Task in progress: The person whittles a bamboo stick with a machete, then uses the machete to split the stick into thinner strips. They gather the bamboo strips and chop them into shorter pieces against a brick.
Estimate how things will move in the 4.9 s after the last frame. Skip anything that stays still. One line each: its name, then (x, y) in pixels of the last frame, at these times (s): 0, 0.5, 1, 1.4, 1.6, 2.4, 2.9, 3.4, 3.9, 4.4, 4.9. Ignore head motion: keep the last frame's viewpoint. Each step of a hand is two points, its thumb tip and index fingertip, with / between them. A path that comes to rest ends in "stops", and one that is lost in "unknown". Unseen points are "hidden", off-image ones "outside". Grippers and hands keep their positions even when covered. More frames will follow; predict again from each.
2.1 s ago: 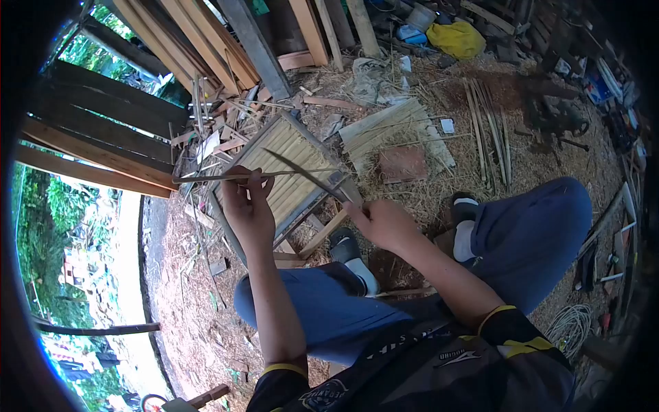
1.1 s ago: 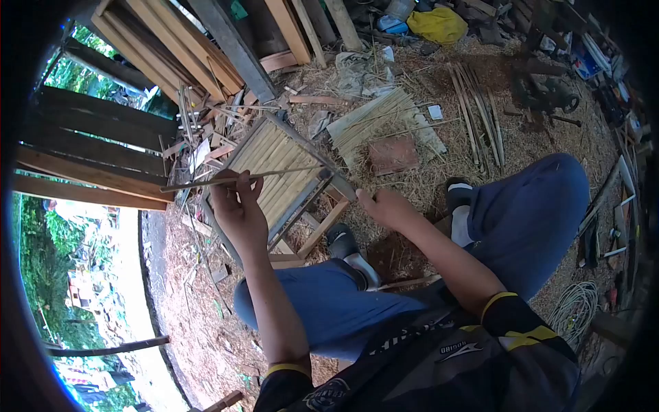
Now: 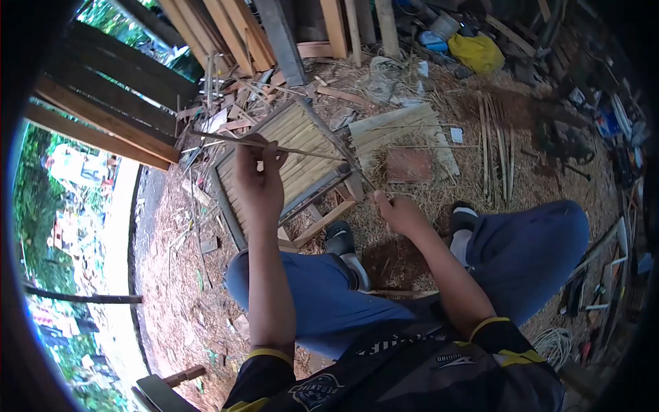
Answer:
machete with black handle: (356, 169) (354, 166) (348, 170) (352, 170) (352, 171) (346, 167) (325, 165) (331, 175) (354, 177) (350, 174) (328, 175)
thin bamboo stick: (274, 147) (272, 145) (265, 138) (265, 129) (263, 124) (258, 116) (261, 134) (279, 161) (281, 181) (282, 183) (284, 188)
left hand: (269, 144)/(267, 142) (270, 145)/(272, 138) (266, 140)/(270, 137) (264, 126)/(267, 126) (265, 123)/(267, 128) (262, 119)/(262, 119) (270, 136)/(271, 137) (275, 158)/(276, 146) (278, 180)/(282, 173) (280, 181)/(286, 176) (283, 187)/(290, 182)
right hand: (377, 193)/(389, 216) (375, 193)/(385, 213) (366, 191)/(379, 220) (370, 192)/(383, 218) (373, 191)/(386, 217) (374, 193)/(386, 219) (347, 198)/(363, 223) (353, 202)/(369, 229) (372, 199)/(382, 221) (368, 201)/(377, 220) (354, 203)/(364, 224)

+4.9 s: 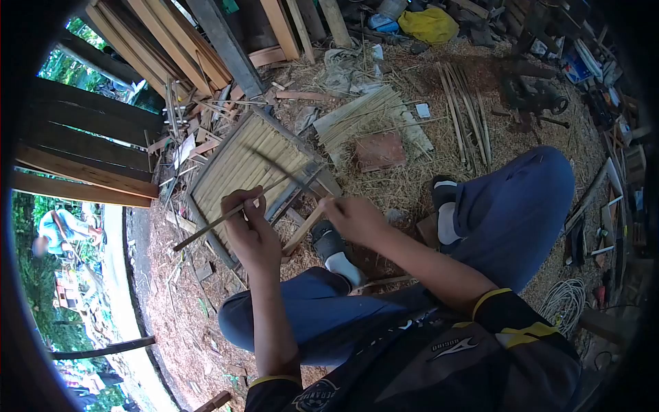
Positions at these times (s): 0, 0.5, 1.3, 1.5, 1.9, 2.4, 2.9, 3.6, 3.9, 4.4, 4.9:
machete with black handle: (293, 179) (277, 186) (287, 185) (321, 174) (313, 176) (310, 176) (303, 180) (294, 185) (298, 181) (358, 122) (447, 77)
thin bamboo stick: (247, 202) (246, 207) (249, 207) (251, 209) (248, 212) (252, 207) (251, 204) (251, 205) (255, 204) (253, 186) (299, 167)
left hand: (245, 201)/(252, 195) (246, 204)/(251, 197) (246, 208)/(253, 200) (250, 211)/(257, 205) (247, 213)/(253, 208) (251, 209)/(256, 203) (249, 207)/(256, 201) (248, 208)/(255, 204) (249, 208)/(257, 205) (209, 208)/(209, 209) (235, 202)/(233, 196)
right hand: (324, 202)/(341, 219) (312, 208)/(330, 224) (319, 208)/(336, 225) (345, 195)/(360, 213) (335, 198)/(352, 216) (335, 202)/(356, 217) (335, 202)/(354, 215) (332, 204)/(355, 219) (330, 202)/(352, 220) (356, 158)/(356, 177) (413, 124)/(411, 139)

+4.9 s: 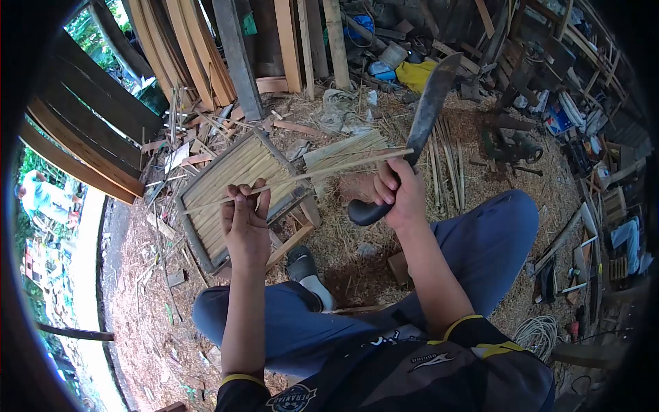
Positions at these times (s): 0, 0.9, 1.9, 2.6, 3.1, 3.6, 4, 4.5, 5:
machete with black handle: (423, 122) (473, 111) (317, 104) (309, 113) (323, 80) (323, 96) (317, 74) (314, 82) (315, 89)
thin bamboo stick: (299, 177) (367, 192) (327, 87) (325, 54) (339, 48) (338, 49) (333, 53) (327, 56) (326, 57)
left hand: (238, 198)/(238, 192) (288, 224)/(297, 207) (317, 159)/(327, 154) (325, 113)/(336, 131) (336, 98)/(349, 104) (338, 106)/(342, 102) (335, 105)/(336, 99) (330, 108)/(332, 106) (329, 106)/(328, 101)
right hand: (393, 155)/(389, 167) (437, 140)/(434, 150) (366, 139)/(397, 125) (345, 110)/(365, 85) (359, 88)/(377, 73) (359, 97)/(380, 80) (354, 84)/(380, 74) (351, 90)/(378, 80) (354, 97)/(378, 83)

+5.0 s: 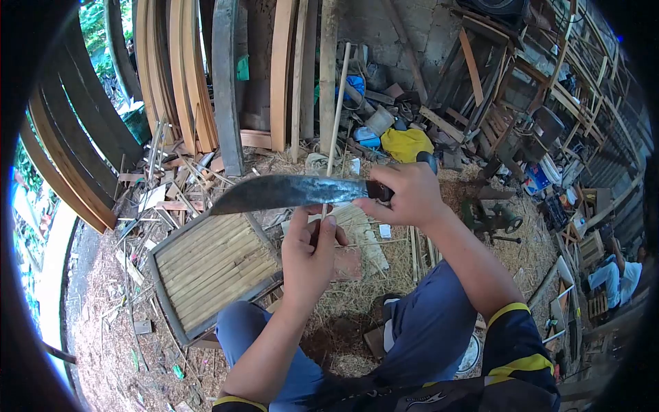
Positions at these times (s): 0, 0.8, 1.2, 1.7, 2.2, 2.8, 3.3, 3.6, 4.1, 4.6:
machete with black handle: (314, 191) (326, 175) (332, 179) (331, 195) (334, 185) (333, 184) (339, 171) (335, 184) (339, 158) (326, 209)
thin bamboo stick: (332, 157) (332, 162) (337, 164) (342, 174) (344, 181) (344, 186) (341, 189) (337, 189) (336, 193) (334, 196)
left hand: (330, 218)/(329, 210) (331, 223)/(327, 220) (332, 224)/(335, 225) (330, 228)/(339, 239) (331, 233)/(336, 242) (331, 236)/(336, 242) (330, 238)/(335, 245) stops
right hand: (357, 208)/(383, 189) (364, 195)/(389, 180) (368, 194)/(395, 179) (367, 206)/(393, 190) (370, 203)/(394, 191) (366, 203)/(391, 192) (369, 191)/(395, 183) (367, 205)/(392, 193) (370, 188)/(394, 185) (360, 212)/(384, 203)

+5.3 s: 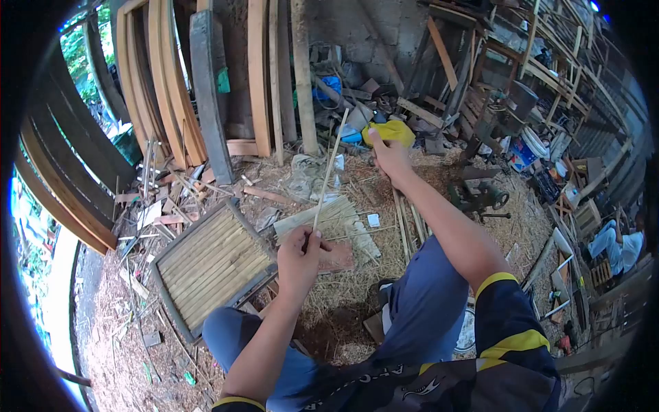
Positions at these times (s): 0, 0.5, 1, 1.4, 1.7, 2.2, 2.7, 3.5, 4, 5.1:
machete with black handle: (367, 121) (387, 105) (404, 102) (448, 113) (457, 139) (435, 185) (407, 208) (356, 217) (361, 212) (379, 187)
thin bamboo stick: (323, 192) (337, 202) (352, 202) (369, 197) (373, 201) (364, 210) (342, 240) (332, 262) (332, 255) (312, 215)
thin bamboo stick: (357, 235) (357, 235) (357, 235) (357, 235) (357, 235) (357, 235) (357, 235) (357, 235) (349, 229) (357, 192)
left hand: (317, 233)/(320, 238) (323, 245)/(320, 249) (334, 238)/(333, 240) (329, 239)/(325, 239) (324, 231)/(322, 229) (295, 217)/(293, 217) (305, 244)/(297, 247) (301, 257)/(294, 260) (297, 253)/(292, 256) (277, 224)/(273, 230)
right hand: (370, 132)/(372, 155) (373, 133)/(372, 143) (386, 131)/(390, 144) (429, 133)/(431, 139) (444, 159)/(443, 164) (432, 199)/(436, 207) (407, 223)/(410, 228) (373, 230)/(373, 225) (379, 225)/(382, 224) (384, 209)/(389, 208)

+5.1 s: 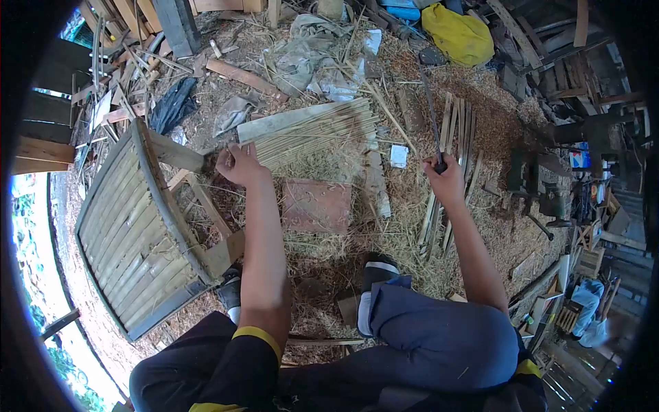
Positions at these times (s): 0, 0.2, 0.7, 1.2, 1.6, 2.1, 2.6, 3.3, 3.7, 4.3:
machete with black handle: (432, 122) (428, 121) (384, 101) (321, 96) (334, 97) (350, 115) (356, 103) (320, 113) (300, 128) (293, 131)
thin bamboo stick: (391, 118) (385, 122) (334, 112) hidden hidden hidden hidden hidden hidden hidden
left hand: (233, 143)/(226, 151) (231, 141)/(225, 148) (231, 139)/(227, 137) (246, 155)/(241, 149) (300, 168)/(299, 157) (347, 171)/(345, 153) (366, 193)/(361, 185) (354, 185)/(340, 171) (352, 188)/(339, 176) (349, 190)/(339, 176)
right hand: (426, 164)/(435, 168) (425, 163)/(434, 166) (398, 137)/(404, 136) (350, 114)/(353, 108) (359, 122)/(364, 114) (377, 138)/(381, 131) (384, 127)/(388, 120) (346, 142)/(348, 121) (331, 150)/(331, 129) (327, 153)/(323, 129)

